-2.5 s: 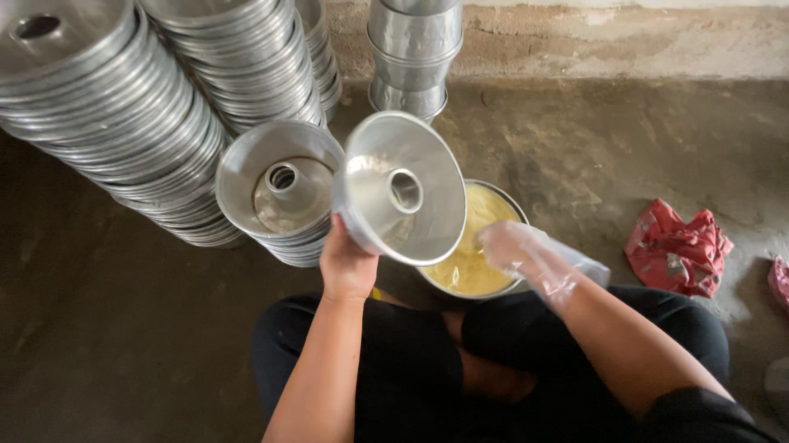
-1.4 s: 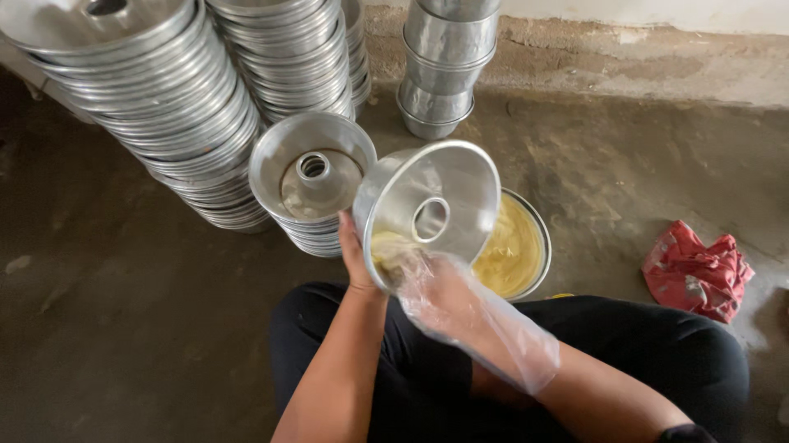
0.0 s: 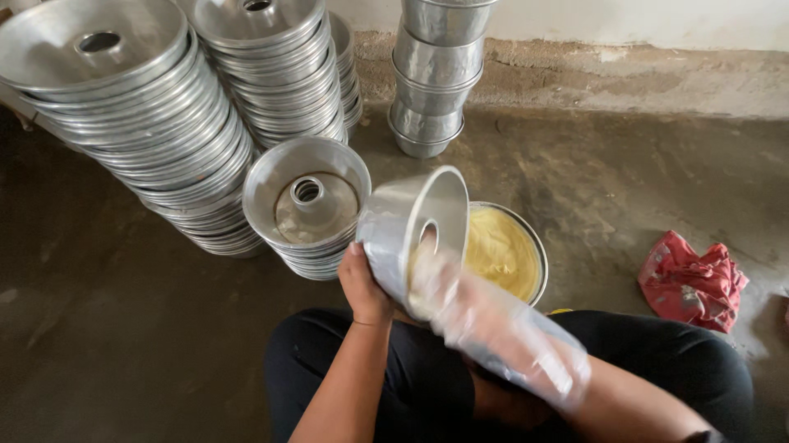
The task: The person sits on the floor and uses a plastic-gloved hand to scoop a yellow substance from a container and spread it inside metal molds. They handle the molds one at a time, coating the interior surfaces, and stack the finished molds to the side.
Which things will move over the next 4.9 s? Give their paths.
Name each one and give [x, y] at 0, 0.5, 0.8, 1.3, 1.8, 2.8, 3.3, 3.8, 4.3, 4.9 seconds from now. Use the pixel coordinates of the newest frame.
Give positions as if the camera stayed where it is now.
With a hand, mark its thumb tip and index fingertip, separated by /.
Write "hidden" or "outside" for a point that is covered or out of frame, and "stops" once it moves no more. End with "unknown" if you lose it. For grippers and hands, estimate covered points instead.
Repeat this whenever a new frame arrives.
aluminum ring cake mold: [414, 237] [439, 206] [425, 246] [425, 252] [411, 238] [428, 242] [429, 249] [444, 254] [442, 249] [452, 263]
left hand: [352, 243]/[379, 237] [415, 258]/[409, 228] [369, 246]/[389, 233] [374, 251]/[394, 239] [362, 246]/[380, 235] [354, 231]/[387, 217] [366, 239]/[391, 228] [371, 235]/[400, 228] [364, 230]/[399, 219] [384, 234]/[417, 235]
right hand: [435, 282]/[418, 289] [479, 238]/[462, 241] [444, 265]/[432, 264] [448, 279]/[435, 258] [430, 273]/[412, 270] [448, 250]/[429, 230] [449, 231]/[447, 221] [427, 301]/[419, 290] [474, 268]/[469, 259] [440, 279]/[426, 267]

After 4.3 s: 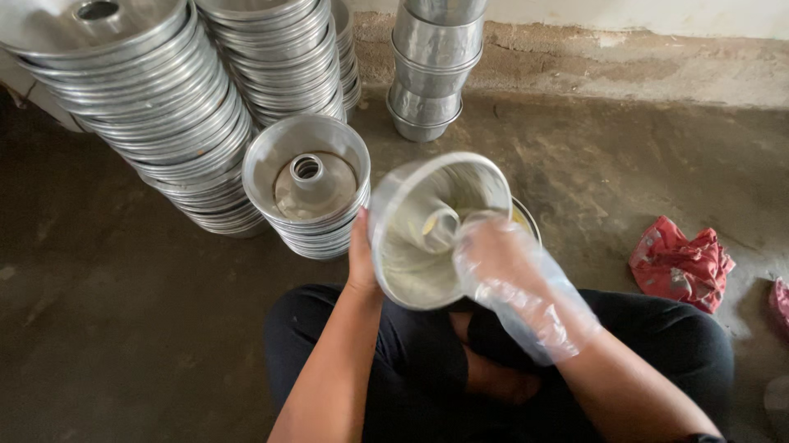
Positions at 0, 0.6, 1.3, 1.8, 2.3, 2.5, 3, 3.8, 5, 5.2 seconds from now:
aluminum ring cake mold: [439, 230] [449, 244] [457, 243] [444, 239] [445, 241] [453, 246] [421, 227] [413, 222] [421, 217] [437, 201]
left hand: [362, 210]/[397, 200] [382, 214]/[415, 216] [384, 214]/[417, 212] [377, 215]/[409, 211] [378, 217]/[410, 216] [377, 216]/[410, 213] [341, 218]/[375, 200] [345, 217]/[372, 203] [398, 224]/[398, 217] [432, 241]/[408, 209]
right hand: [470, 248]/[466, 239] [437, 258]/[424, 247] [439, 253]/[438, 235] [461, 221]/[461, 200] [423, 283]/[409, 261] [441, 252]/[429, 225] [437, 284]/[424, 257] [415, 271]/[391, 263] [440, 255]/[428, 251] [476, 205]/[465, 197]

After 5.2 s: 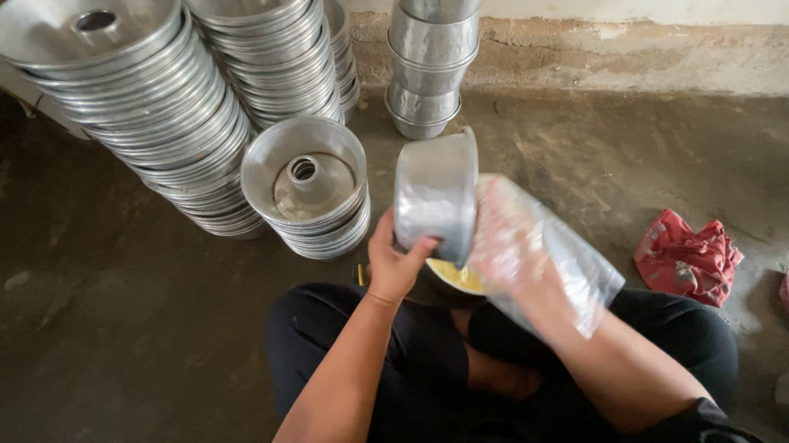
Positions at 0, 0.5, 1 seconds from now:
aluminum ring cake mold: [436, 199] [433, 183] [515, 122]
left hand: [433, 239]/[409, 208] [418, 220]/[411, 195] [432, 220]/[423, 198]
right hand: [476, 202]/[465, 195] [492, 193]/[487, 188] [512, 130]/[506, 130]

